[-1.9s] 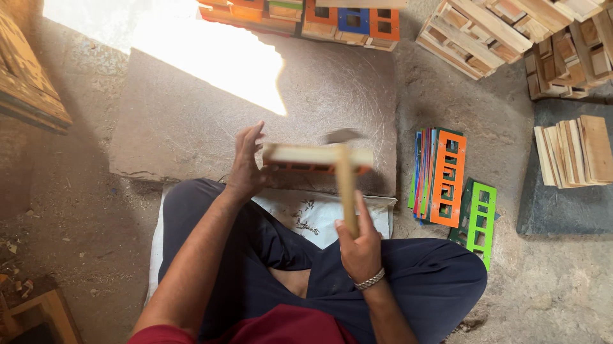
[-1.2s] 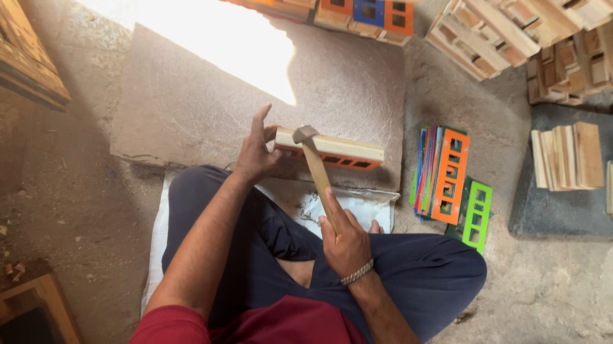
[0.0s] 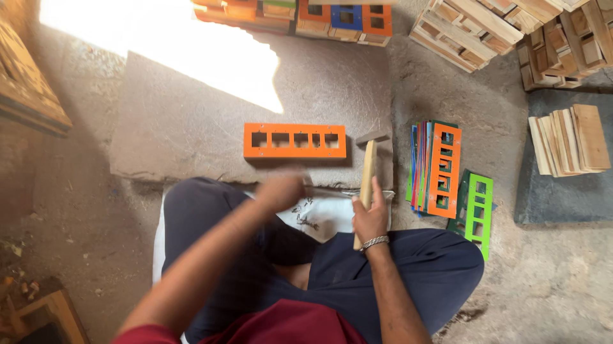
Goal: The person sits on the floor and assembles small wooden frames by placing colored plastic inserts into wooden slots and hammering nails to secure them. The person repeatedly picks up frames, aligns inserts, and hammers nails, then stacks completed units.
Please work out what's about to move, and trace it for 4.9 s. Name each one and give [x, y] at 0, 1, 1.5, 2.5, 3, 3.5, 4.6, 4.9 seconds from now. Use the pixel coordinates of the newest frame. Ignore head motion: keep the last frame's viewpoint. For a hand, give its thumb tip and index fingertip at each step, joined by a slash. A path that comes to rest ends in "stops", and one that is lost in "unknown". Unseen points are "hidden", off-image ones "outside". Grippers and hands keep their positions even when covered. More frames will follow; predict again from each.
wooden-handled hammer: [368, 177] [365, 183] [371, 184] [297, 154] [295, 157] [435, 169] [371, 155] [366, 147]
wooden box with orange faceplate: [295, 141] [293, 144] [299, 147] [303, 147] [302, 146] [299, 145] [297, 144] [302, 129]
left hand: [300, 190]/[306, 186] [269, 149]/[269, 145] [265, 127]/[263, 135] [268, 133]/[258, 116] [268, 133]/[254, 116] [256, 135]/[249, 119] [304, 170]/[302, 125] [301, 156]/[301, 112]
right hand: [353, 198]/[375, 175] [351, 202]/[368, 184] [358, 204]/[373, 185] [299, 196]/[307, 164] [299, 198]/[305, 167] [343, 174]/[345, 168] [362, 172]/[377, 152] [354, 183]/[376, 158]

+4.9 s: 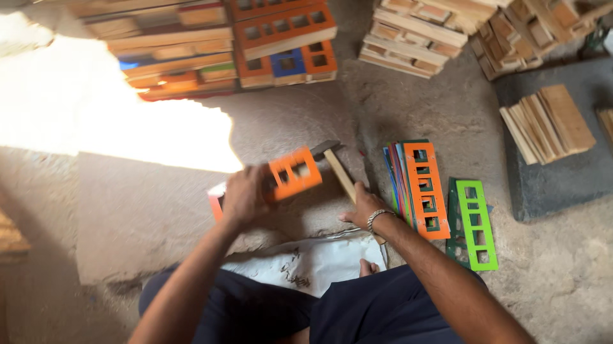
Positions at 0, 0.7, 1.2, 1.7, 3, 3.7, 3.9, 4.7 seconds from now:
wooden-handled hammer: [343, 177] [333, 181] [335, 175] [340, 164] [372, 219] [354, 252] [346, 255] [381, 196]
wooden box with orange faceplate: [267, 184] [282, 51] [286, 44] stops
open wooden box frame: hidden hidden hidden hidden [311, 156] [314, 167] [270, 179] [249, 190]
left hand: [277, 207]/[266, 163] [281, 72]/[282, 60] [295, 182]/[293, 175] [287, 204]/[280, 204] [302, 223]/[288, 215] [276, 175]/[292, 155] [230, 189]/[245, 168] [252, 184]/[248, 181]
right hand: [340, 217]/[356, 186] [334, 227]/[350, 208] [335, 218]/[351, 196] [345, 200]/[340, 186] [412, 275]/[399, 248] [368, 288]/[351, 264] [345, 271]/[329, 268] [344, 218]/[361, 208]

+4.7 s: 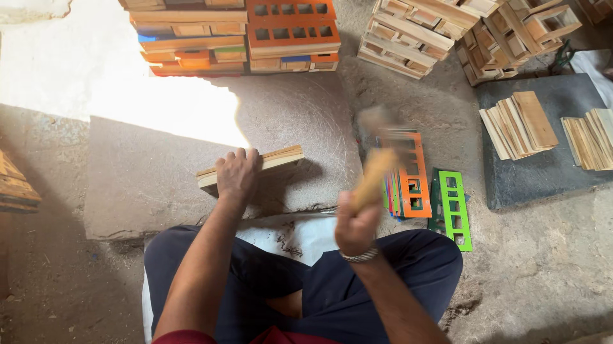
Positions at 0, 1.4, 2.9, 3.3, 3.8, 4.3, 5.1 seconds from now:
wooden-handled hammer: [375, 167] [298, 197] [340, 202] stops
open wooden box frame: [251, 168] [282, 159] [252, 159] [255, 166] stops
orange slotted plastic plate: [413, 177] [413, 177] [413, 177] [415, 174] [347, 140] [257, 167] [254, 167]
left hand: [255, 162]/[250, 159] [252, 176]/[238, 154] [248, 182]/[245, 167] [242, 187]/[250, 181] [228, 165]/[223, 163] [205, 175]/[209, 170] [221, 202]/[205, 152]
right hand: [342, 188]/[357, 179] [305, 237]/[311, 212] [382, 194]/[395, 180] [401, 195]/[416, 193] [361, 181]/[367, 170] [292, 180]/[298, 155] [304, 187]/[289, 141]

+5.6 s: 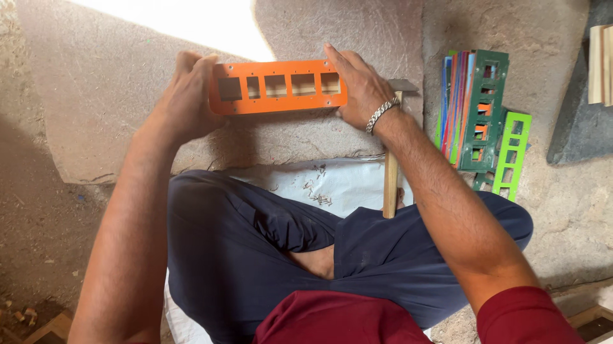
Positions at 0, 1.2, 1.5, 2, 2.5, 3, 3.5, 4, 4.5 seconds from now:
wooden-handled hammer: [392, 161] [395, 140] [392, 135] [389, 144] [389, 143] [395, 140] [384, 138] [374, 100] [367, 101]
left hand: [227, 121]/[211, 54] [292, 186]/[298, 183] [313, 166]/[302, 160] [314, 155]/[311, 154] [302, 60]/[305, 55] [309, 66]/[310, 66] [314, 67]/[315, 67] [314, 64]/[309, 38] [312, 66]/[296, 34]
right hand: [341, 109]/[329, 41] [366, 184]/[405, 143] [359, 180]/[395, 144] [358, 172]/[382, 146] [357, 175]/[375, 149] [372, 172]/[370, 152] [368, 174]/[384, 145] [359, 153]/[377, 114] [355, 152]/[370, 110]

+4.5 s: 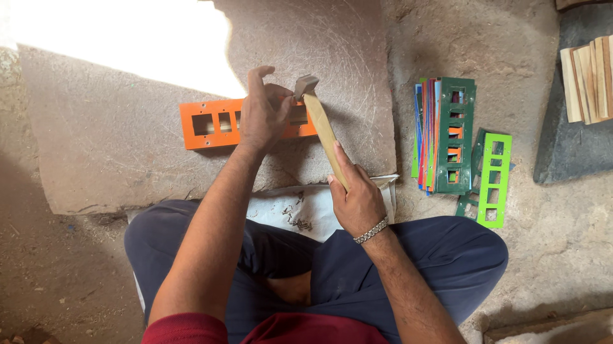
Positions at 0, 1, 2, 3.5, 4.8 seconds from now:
wooden-handled hammer: [325, 134] [326, 134] [350, 108] [361, 156] [360, 156]
open wooden box frame: [250, 124] [252, 123] [256, 121] [262, 111] [262, 111]
orange slotted plastic plate: [249, 120] [251, 120] [255, 117] [260, 105] [260, 105]
left hand: [288, 99]/[271, 72] [289, 96]/[269, 66] [279, 89]/[269, 60] [279, 172]/[270, 150] [269, 159]/[269, 161]
right hand: [330, 179]/[339, 140] [331, 179]/[340, 143] [339, 161]/[359, 134] [352, 169]/[350, 170] [353, 170]/[349, 168]

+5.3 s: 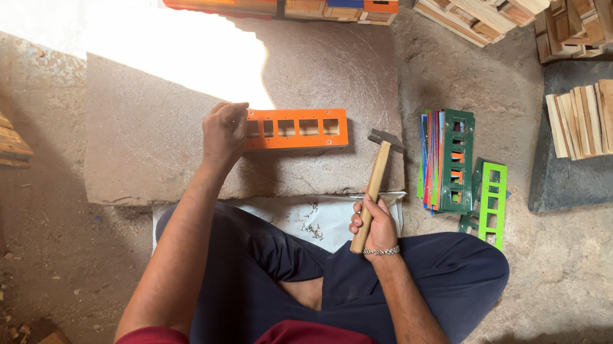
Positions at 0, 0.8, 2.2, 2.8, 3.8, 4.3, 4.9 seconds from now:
wooden-handled hammer: [374, 183] [371, 188] [293, 132] [295, 139] [327, 121] [359, 169] [377, 192]
open wooden box frame: [289, 133] [295, 134] [300, 135] [299, 134] [293, 133] [297, 131] [272, 120]
orange slotted plastic plate: [289, 129] [295, 130] [299, 130] [298, 130] [292, 129] [296, 127] [272, 114]
left hand: [244, 111]/[248, 110] [259, 116]/[257, 119] [257, 114]/[235, 92] [256, 115]/[235, 91] [243, 120]/[230, 96] [260, 121]/[248, 95] [299, 170]/[271, 128]
right hand: [370, 197]/[364, 189] [359, 211]/[380, 185] [302, 178]/[305, 143] [304, 182]/[306, 147] [307, 165]/[315, 134] [355, 209]/[370, 177] [361, 211]/[384, 188]

